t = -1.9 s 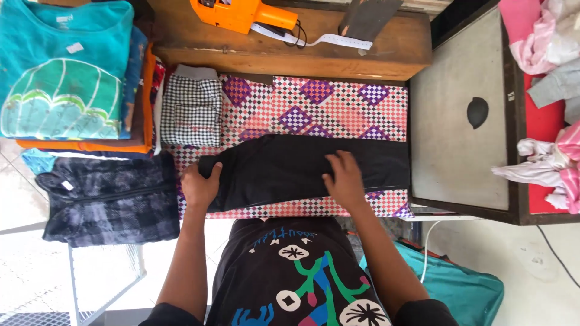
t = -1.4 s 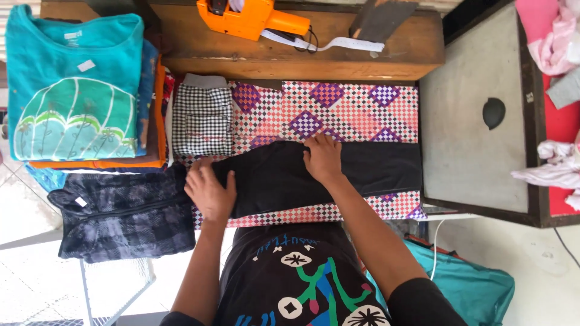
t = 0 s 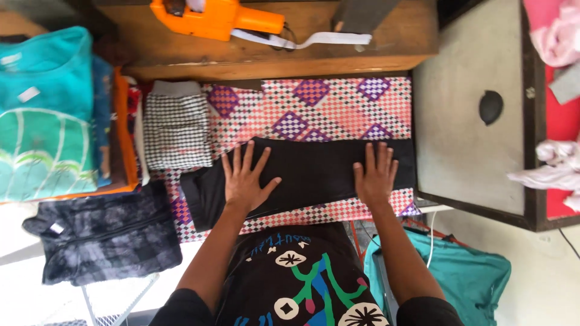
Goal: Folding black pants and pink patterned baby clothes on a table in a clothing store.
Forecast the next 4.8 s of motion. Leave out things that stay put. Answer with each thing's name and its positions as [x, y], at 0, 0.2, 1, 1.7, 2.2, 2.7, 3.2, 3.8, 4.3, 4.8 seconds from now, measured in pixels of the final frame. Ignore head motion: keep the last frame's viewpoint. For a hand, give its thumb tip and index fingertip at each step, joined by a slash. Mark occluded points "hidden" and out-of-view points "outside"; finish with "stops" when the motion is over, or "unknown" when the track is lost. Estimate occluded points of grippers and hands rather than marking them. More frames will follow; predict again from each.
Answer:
black pants with white side stripe: [304, 174] [310, 174] [313, 174] [278, 176] [273, 175] [266, 174] [265, 180] [282, 177] [293, 167] [358, 149]
left hand: [279, 181]/[269, 149] [288, 180]/[279, 151] [396, 152]/[389, 151] [326, 157]/[323, 145] [274, 179]/[262, 166] [232, 180]/[242, 180] [239, 183]/[230, 176] [280, 184]/[275, 159] [332, 196]/[324, 164] [364, 153]/[362, 148]
right hand: [357, 165]/[369, 144] [397, 171]/[419, 166] [409, 167]/[415, 158] [338, 163]/[363, 149] [291, 195]/[287, 175] [263, 216]/[257, 198] [294, 185]/[293, 175] [314, 169]/[324, 145] [369, 167]/[375, 165] [379, 174]/[380, 164]

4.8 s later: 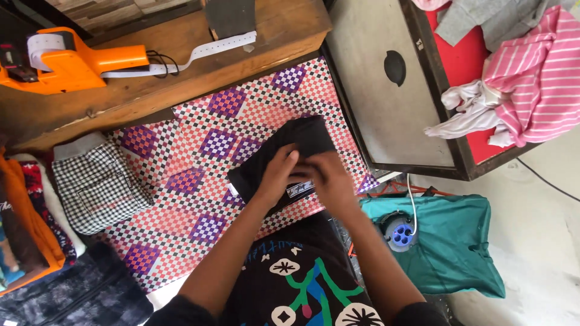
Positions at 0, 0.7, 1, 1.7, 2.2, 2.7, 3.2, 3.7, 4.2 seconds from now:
black pants with white side stripe: [285, 149] [270, 159] [273, 158] [310, 129] [300, 150] [297, 151] [289, 147] [296, 145] [297, 147]
left hand: [293, 151]/[296, 144] [284, 190]/[279, 166] [282, 192]/[274, 166] [281, 141]/[274, 125] [279, 143]/[266, 132] [271, 121]/[264, 124] [266, 144]/[260, 143] [276, 188]/[267, 179] [278, 191]/[266, 175]
right hand: [310, 168]/[307, 159] [283, 170]/[281, 146] [279, 168]/[283, 142] [310, 175]/[296, 172] [316, 129]/[330, 119] [309, 118]/[318, 122] [301, 132]/[295, 128] [281, 159]/[284, 158] [282, 154]/[278, 134]

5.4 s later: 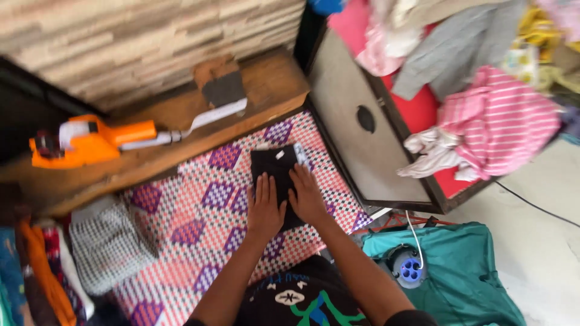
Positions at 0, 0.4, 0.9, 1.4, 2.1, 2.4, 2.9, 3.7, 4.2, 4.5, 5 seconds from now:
black pants with white side stripe: [279, 181] [279, 185] [279, 185] [279, 185] [279, 185] [279, 185] [279, 185] [284, 185] [279, 168] [275, 163] [275, 163]
pink patterned baby garment: [562, 16] [562, 16] [562, 16] outside outside [532, 78] [412, 157] [277, 244] [274, 234] stops
left hand: [285, 200]/[272, 178] [329, 215]/[330, 202] outside outside/[576, 9] outside [569, 74]/[570, 44] [437, 167]/[435, 122] [252, 219]/[261, 209] [264, 177]/[251, 165] [263, 196]/[248, 183] [255, 243]/[250, 236]
right hand: [290, 190]/[290, 171] [332, 216]/[326, 211] [569, 128]/[571, 119] [569, 20]/outside outside [549, 98]/outside [456, 148]/[435, 133] [313, 207]/[324, 191] [298, 183]/[305, 173] [281, 198]/[287, 189] [299, 201]/[299, 200]

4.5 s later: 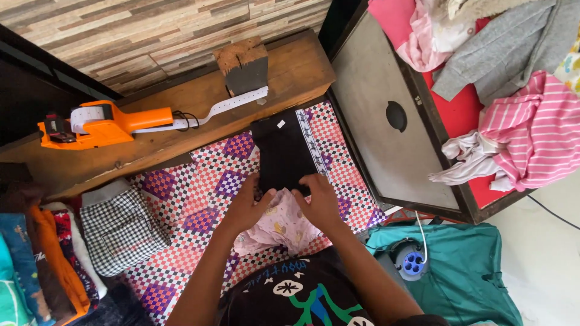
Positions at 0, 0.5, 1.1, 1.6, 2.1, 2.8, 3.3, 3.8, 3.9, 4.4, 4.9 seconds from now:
black pants with white side stripe: [286, 152] [286, 152] [286, 152] [287, 150] [281, 161] [112, 232] outside outside outside [5, 261] outside
left hand: [277, 191]/[260, 175] [265, 236]/[260, 228] [254, 231]/[244, 210] [282, 175]/[261, 164] [277, 175]/[262, 155] outside outside outside outside outside [204, 300]/[207, 278]
right hand: [294, 192]/[300, 183] [312, 196]/[312, 194] [315, 211]/[324, 200] [299, 174]/[315, 149] [309, 165]/[312, 150] [97, 247]/[119, 212] outside outside outside outside [209, 291]/[211, 281]

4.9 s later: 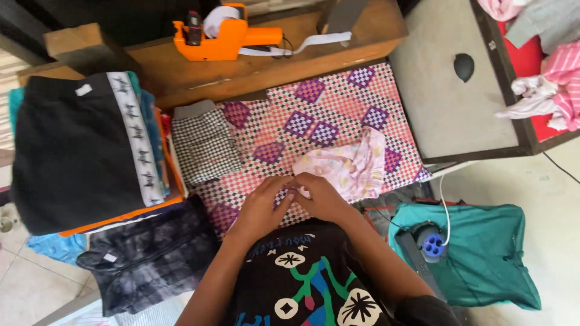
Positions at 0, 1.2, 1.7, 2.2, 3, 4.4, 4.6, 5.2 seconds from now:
pink patterned baby garment: [346, 169] [331, 155] [360, 144] [367, 145] stops
left hand: [291, 197]/[295, 178] [304, 171]/[281, 167] [341, 156]/[326, 140] [332, 148]/[336, 141] [343, 143]/[347, 122] [350, 137]/[348, 141] [352, 131]/[354, 138] [354, 137]/[358, 133]
right hand: [290, 195]/[291, 189] [363, 166]/[361, 144] [344, 180]/[343, 156] [383, 156]/[378, 147] [369, 142]/[369, 139] [393, 131]/[379, 135] [391, 138]/[385, 134] [378, 142]/[378, 150]

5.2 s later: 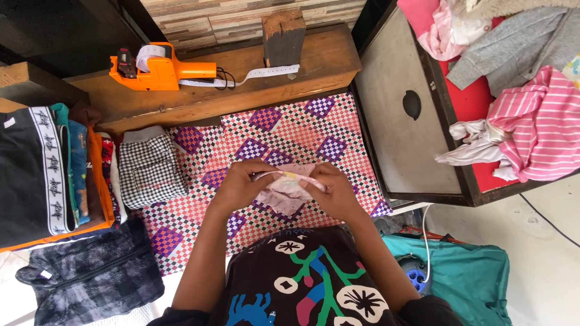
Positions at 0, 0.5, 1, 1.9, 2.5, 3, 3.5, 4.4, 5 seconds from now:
left hand: [276, 177]/[282, 172] [281, 167]/[284, 161] [273, 171]/[275, 175] [288, 182]/[294, 175] [293, 179]/[297, 174] [274, 183]/[278, 167] [285, 174]/[289, 168] [273, 166]/[283, 156] [288, 165]/[291, 167]
right hand: [303, 183]/[305, 190] [306, 182]/[315, 161] [324, 165]/[313, 167] [304, 193]/[310, 159] [303, 175]/[305, 160] [324, 172]/[322, 164] [294, 196]/[297, 159] [317, 172]/[311, 171] [305, 175]/[304, 177]

